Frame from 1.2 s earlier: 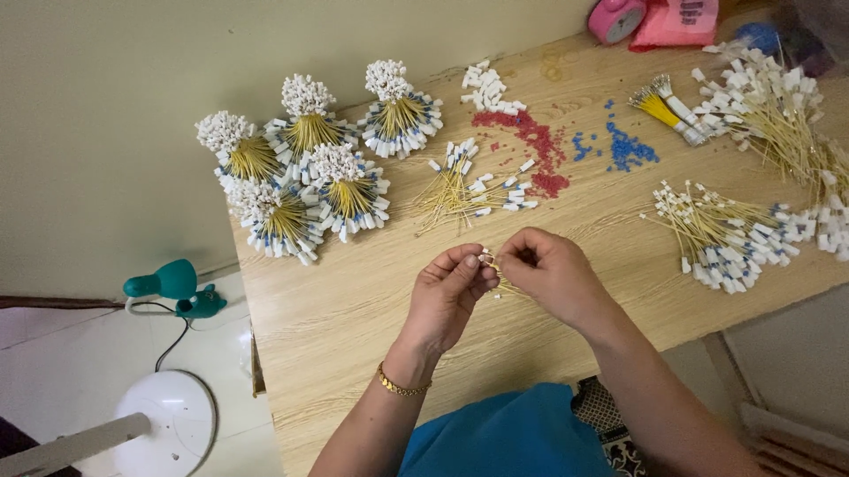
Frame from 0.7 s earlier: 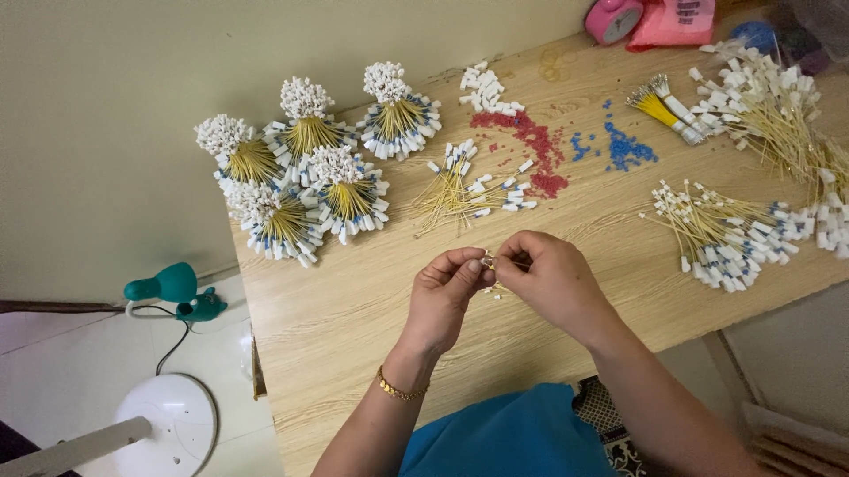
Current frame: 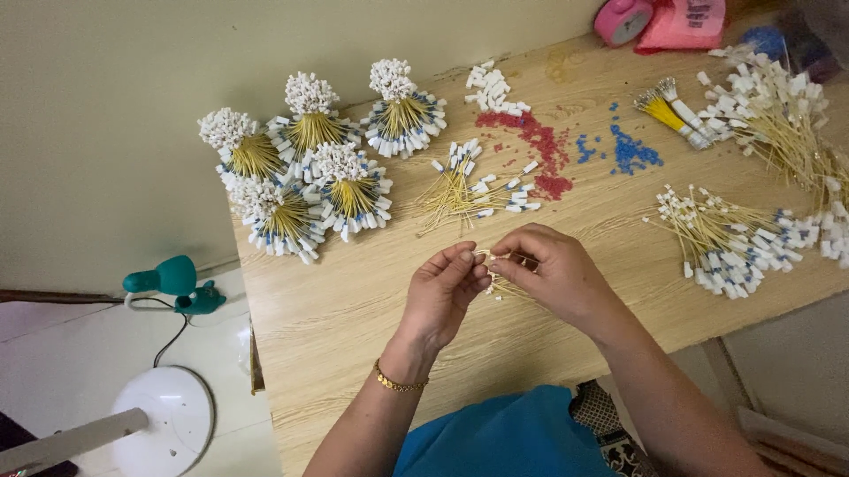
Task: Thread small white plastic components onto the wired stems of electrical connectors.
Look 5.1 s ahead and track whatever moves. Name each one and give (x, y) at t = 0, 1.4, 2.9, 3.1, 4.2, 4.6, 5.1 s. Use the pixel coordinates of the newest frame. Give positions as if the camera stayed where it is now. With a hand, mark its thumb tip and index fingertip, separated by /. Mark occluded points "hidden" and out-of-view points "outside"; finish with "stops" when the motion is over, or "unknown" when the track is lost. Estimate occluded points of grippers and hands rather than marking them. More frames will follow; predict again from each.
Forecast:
yellow wire with white and blue connector: (496, 264) (489, 260) (522, 232) (523, 239) (495, 264) (505, 288) (502, 280)
left hand: (463, 255)/(472, 247) (481, 262)/(488, 254) (510, 238)/(513, 237) (467, 250)/(472, 254) (481, 262)/(487, 261) (458, 284)/(462, 279) (449, 262)/(445, 255)
right hand: (496, 261)/(498, 252) (489, 263)/(500, 259) (537, 235)/(537, 217) (568, 243)/(575, 216) (502, 265)/(502, 263) (499, 295)/(501, 295) (498, 280)/(499, 278)

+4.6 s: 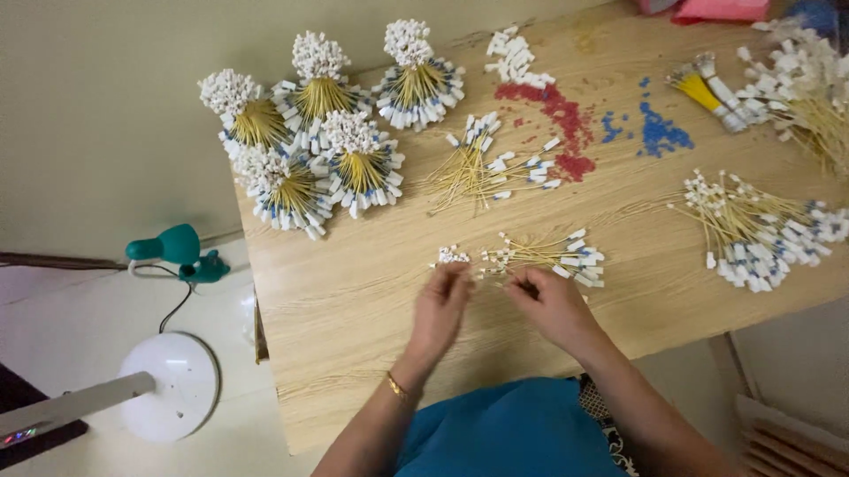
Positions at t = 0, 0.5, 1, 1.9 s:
small white plastic component: hidden hidden (470, 247) (498, 252)
left hand: (465, 276)/(468, 271) (455, 252)/(451, 245) (467, 249)/(466, 246) (485, 253)/(498, 246)
right hand: (508, 289)/(509, 289) (506, 273)/(507, 271) (516, 255)/(513, 255) (522, 262)/(523, 268)

